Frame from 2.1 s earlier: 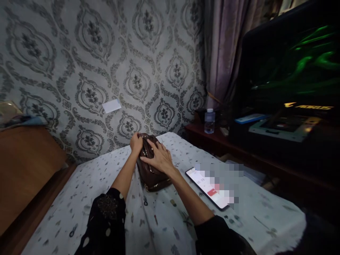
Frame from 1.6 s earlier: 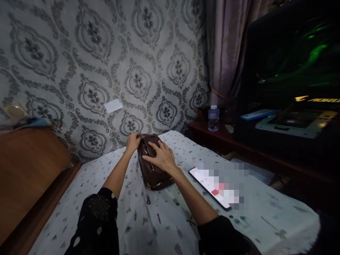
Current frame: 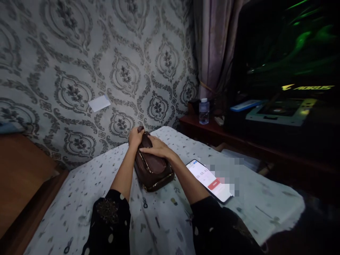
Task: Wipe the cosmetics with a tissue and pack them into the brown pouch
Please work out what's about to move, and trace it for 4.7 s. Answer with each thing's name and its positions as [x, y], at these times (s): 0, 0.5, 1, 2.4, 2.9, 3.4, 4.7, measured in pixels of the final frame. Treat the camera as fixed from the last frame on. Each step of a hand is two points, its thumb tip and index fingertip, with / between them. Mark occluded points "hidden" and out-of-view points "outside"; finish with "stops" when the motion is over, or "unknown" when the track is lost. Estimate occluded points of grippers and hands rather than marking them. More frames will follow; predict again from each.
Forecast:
left hand: [143, 130]/[143, 132] [144, 131]/[144, 134] [144, 131]/[145, 134] [135, 135]/[134, 140] [135, 135]/[136, 140] [147, 133]/[144, 135] unknown
right hand: [140, 150]/[145, 138] [140, 149]/[144, 136] [141, 149]/[144, 137] [139, 164]/[145, 143] [139, 164]/[145, 143] [140, 162]/[147, 145] [139, 160]/[149, 144]

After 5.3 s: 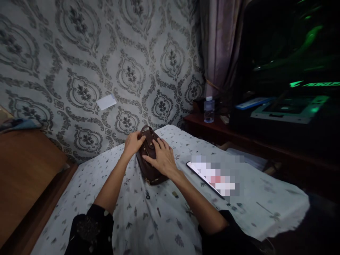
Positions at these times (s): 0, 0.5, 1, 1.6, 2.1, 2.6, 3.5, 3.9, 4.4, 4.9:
left hand: [145, 136]/[143, 139] [153, 132]/[151, 134] [156, 132]/[154, 135] [141, 140]/[138, 143] [142, 142]/[138, 146] [156, 135]/[154, 135] unknown
right hand: [144, 154]/[153, 140] [156, 155]/[158, 147] [155, 153]/[159, 144] [151, 159]/[156, 144] [151, 158]/[158, 143] [155, 158]/[158, 149] [155, 157]/[156, 147] [154, 155]/[156, 144] [156, 157]/[156, 145] [155, 159]/[156, 148]

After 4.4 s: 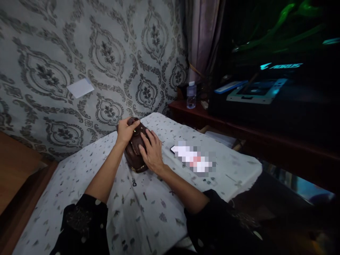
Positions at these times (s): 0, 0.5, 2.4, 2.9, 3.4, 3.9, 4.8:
right hand: [141, 145]/[141, 133] [140, 148]/[141, 136] [142, 148]/[142, 141] [142, 148]/[140, 136] [139, 149]/[139, 135] [139, 149]/[139, 135] [140, 149]/[133, 141]

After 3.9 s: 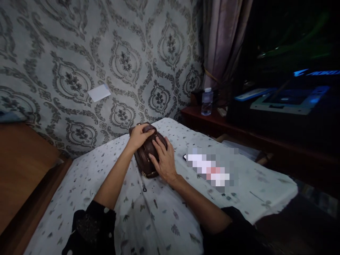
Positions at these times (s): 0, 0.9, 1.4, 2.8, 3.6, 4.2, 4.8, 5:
left hand: [153, 131]/[152, 132] [141, 139]/[139, 144] [146, 146]/[142, 145] [156, 138]/[155, 134] unknown
right hand: [151, 154]/[151, 140] [152, 154]/[145, 146] [158, 150]/[165, 138] [159, 147]/[165, 138] [161, 148]/[164, 138] [160, 147]/[164, 138] [151, 152]/[164, 137] [151, 152]/[164, 137]

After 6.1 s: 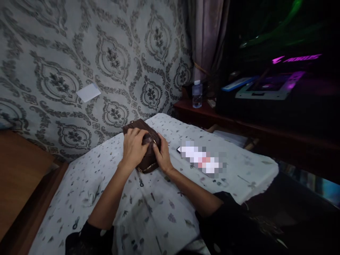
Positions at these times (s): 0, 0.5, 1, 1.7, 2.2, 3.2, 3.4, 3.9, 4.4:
left hand: [146, 140]/[148, 134] [151, 135]/[150, 135] [149, 133]/[148, 136] [150, 135]/[149, 139] [151, 136]/[151, 139] [137, 139]/[137, 143] [137, 141]/[136, 145] [138, 143]/[138, 148] [139, 147]/[138, 153]
right hand: [154, 144]/[157, 133] [152, 143]/[155, 133] [153, 142]/[155, 133] [155, 145]/[158, 134] [154, 146]/[158, 135] [149, 149]/[158, 134] stops

